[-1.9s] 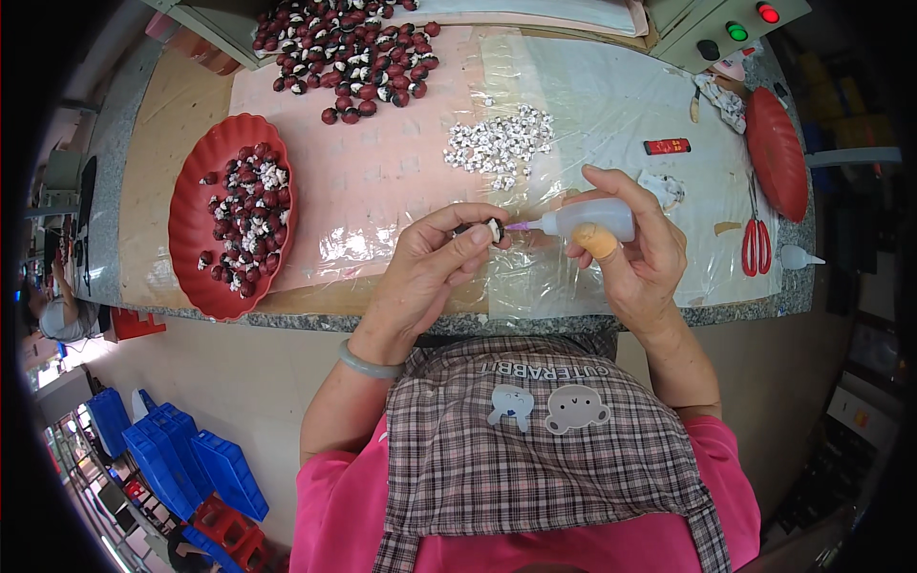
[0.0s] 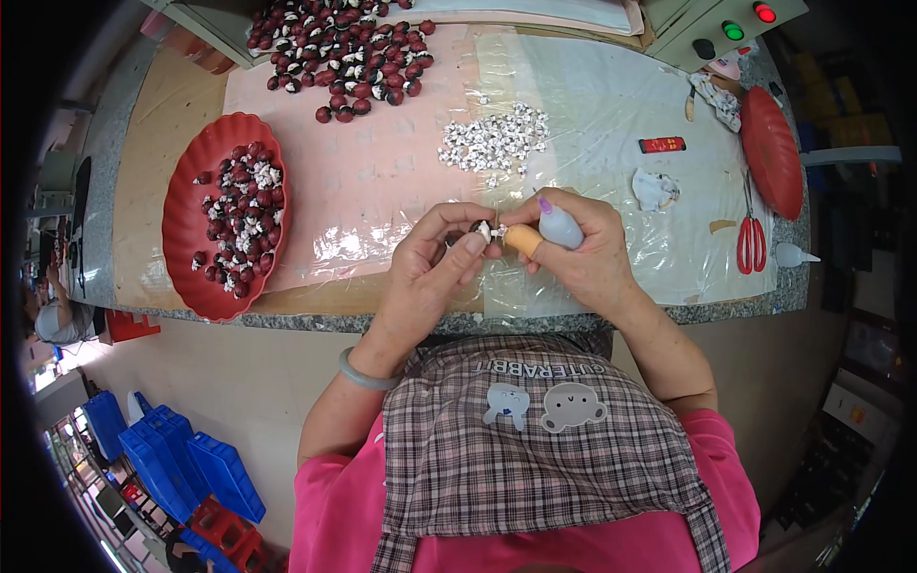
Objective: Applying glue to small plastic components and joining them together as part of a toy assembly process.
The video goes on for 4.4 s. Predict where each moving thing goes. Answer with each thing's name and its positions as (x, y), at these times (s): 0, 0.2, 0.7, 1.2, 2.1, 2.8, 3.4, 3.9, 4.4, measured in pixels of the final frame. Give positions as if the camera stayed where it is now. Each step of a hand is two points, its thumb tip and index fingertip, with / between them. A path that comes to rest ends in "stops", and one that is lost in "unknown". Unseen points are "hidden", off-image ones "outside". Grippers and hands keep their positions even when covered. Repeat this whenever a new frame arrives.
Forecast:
glue bottle with purple nozzle: (559, 226) (553, 235) (549, 212) (579, 209) (574, 198) (588, 207) (585, 217) (583, 220) (534, 192)
maroon, black and white toy body: (481, 232) (484, 234) (468, 208) (455, 215) (432, 228) (445, 220) (447, 223) (443, 224) (440, 228)
maroon, black and white toy body: (454, 238) (457, 241) hidden hidden hidden (427, 227) (428, 229) (426, 231) (384, 237)
maroon, black and white toy body: hidden hidden hidden hidden (450, 195) (480, 218) (484, 222) (478, 224) (434, 225)
small white plastic part: (497, 232) (495, 234) (477, 208) hidden hidden hidden hidden hidden hidden
left hand: (479, 236)/(489, 212) (485, 240)/(490, 218) (458, 209)/(476, 194) (406, 108)/(396, 88) (436, 198)/(459, 171) (472, 221)/(480, 197) (478, 226)/(484, 203) (469, 227)/(479, 205) (420, 228)/(427, 210)
right hand: (518, 236)/(512, 221) (511, 242)/(517, 228) (504, 225)/(498, 186) (536, 215)/(532, 197) (565, 207)/(557, 181) (588, 213)/(599, 156) (574, 226)/(589, 170) (576, 232)/(595, 180) (521, 205)/(529, 185)

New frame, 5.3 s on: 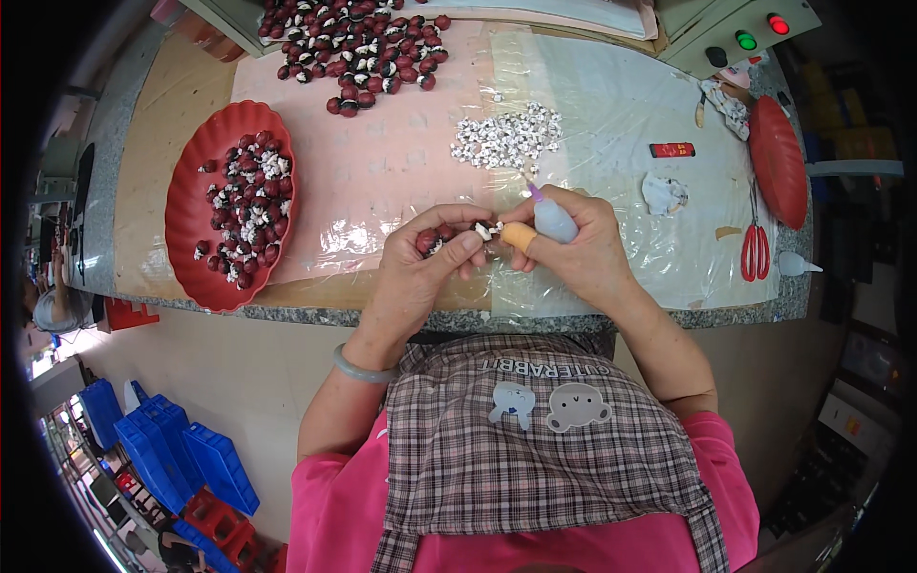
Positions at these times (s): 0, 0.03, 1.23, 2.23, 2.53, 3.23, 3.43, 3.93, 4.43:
glue bottle with purple nozzle: (553, 218) (551, 220) (566, 222) (594, 206) (606, 205) (615, 205) (607, 214) (596, 219) (604, 227)
maroon, black and white toy body: hidden hidden hidden (424, 167) (476, 204) (489, 218) (493, 221) (495, 226) (486, 226)
left hand: (477, 237)/(487, 216) (478, 238)/(488, 218) (265, 196)/(252, 159) (430, 184)/(427, 147) (466, 213)/(478, 180) (485, 227)/(496, 195) (488, 231)/(496, 202) (493, 235)/(501, 206) (482, 233)/(493, 207)
right hand: (510, 232)/(507, 225) (510, 233)/(507, 226) (527, 232)/(521, 204) (583, 220)/(585, 192) (595, 211)/(595, 176) (621, 209)/(626, 147) (610, 218)/(622, 155) (585, 232)/(605, 170) (596, 239)/(611, 199)

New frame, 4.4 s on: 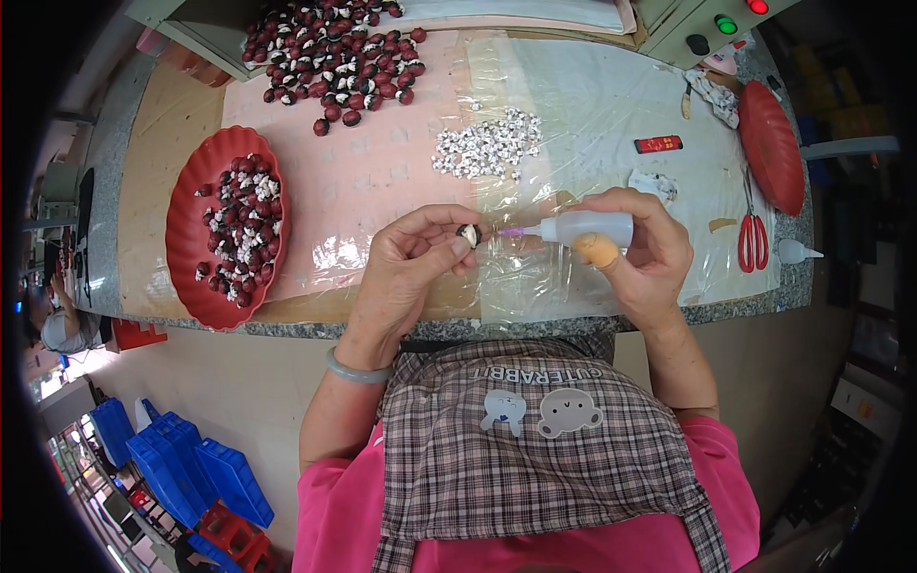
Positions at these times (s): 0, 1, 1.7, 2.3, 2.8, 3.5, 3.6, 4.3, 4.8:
glue bottle with purple nozzle: (585, 229) (534, 173) (543, 218) (561, 206) (560, 215) (583, 198) (586, 203) (572, 224) (588, 203)
maroon, black and white toy body: (468, 235) (448, 231) (478, 237) (339, 165) hidden hidden hidden hidden hidden
maroon, black and white toy body: (351, 117) (351, 117) (351, 117) (351, 117) (379, 140) (461, 228) (461, 230) (469, 238) (446, 233)
left hand: (464, 243)/(475, 216) (442, 239)/(452, 212) (478, 250)/(479, 222) (365, 170)/(362, 145) (376, 142)/(381, 124) (448, 224)/(464, 204) (451, 231)/(464, 208) (462, 237)/(475, 220) (443, 237)/(455, 211)
right hand: (577, 242)/(590, 200) (529, 181)/(528, 160) (500, 236)/(504, 230) (517, 222)/(513, 201) (535, 223)/(541, 195) (579, 205)/(582, 150) (588, 207)/(590, 146) (559, 233)/(573, 172) (582, 218)/(592, 163)

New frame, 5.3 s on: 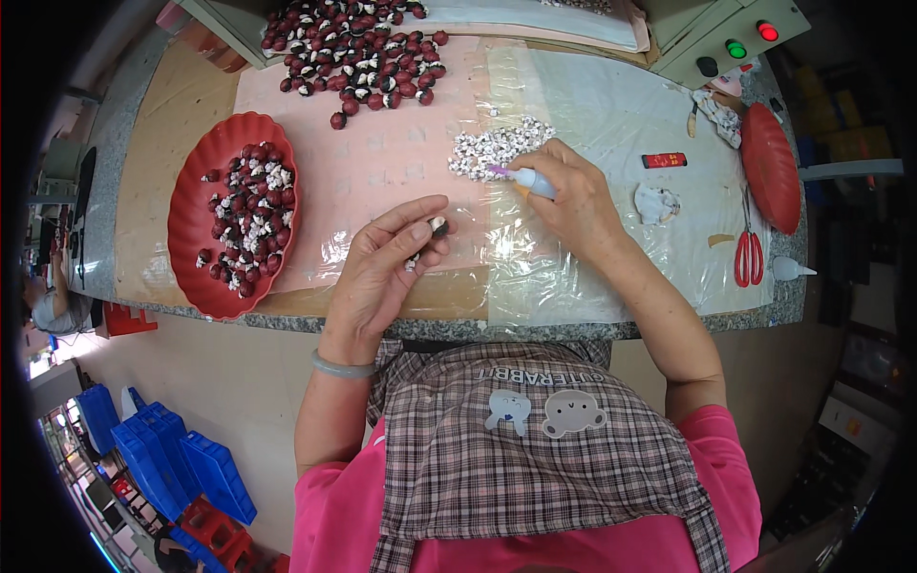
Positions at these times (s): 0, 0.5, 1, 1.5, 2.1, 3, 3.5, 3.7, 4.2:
glue bottle with purple nozzle: (533, 182) (538, 190) (567, 212) (555, 232) (572, 217) (575, 217) (585, 203) (590, 205) (586, 221)
maroon, black and white toy body: (413, 262) (409, 264) hidden hidden hidden hidden (436, 226) (450, 231) (448, 233)
maroon, black and white toy body: (437, 226) (435, 228) (475, 235) (487, 245) (438, 203) (426, 233) hidden hidden hidden
maroon, black and white toy body: hidden hidden hidden hidden hidden (440, 195) (462, 215) (471, 223) (474, 227)
left hand: (421, 227)/(439, 208) (422, 230)/(438, 208) (469, 241)/(481, 215) (488, 252)/(493, 229) (433, 198)/(447, 186) (430, 197)/(452, 179) (467, 230)/(478, 203) (478, 235)/(488, 207) (476, 239)/(484, 211)
right hand: (529, 190)/(529, 171) (538, 199)/(531, 176) (523, 229)/(522, 223) (512, 245)/(512, 238) (527, 222)/(520, 192) (564, 226)/(564, 201) (584, 205)/(582, 167) (583, 210)/(589, 158) (578, 226)/(589, 167)

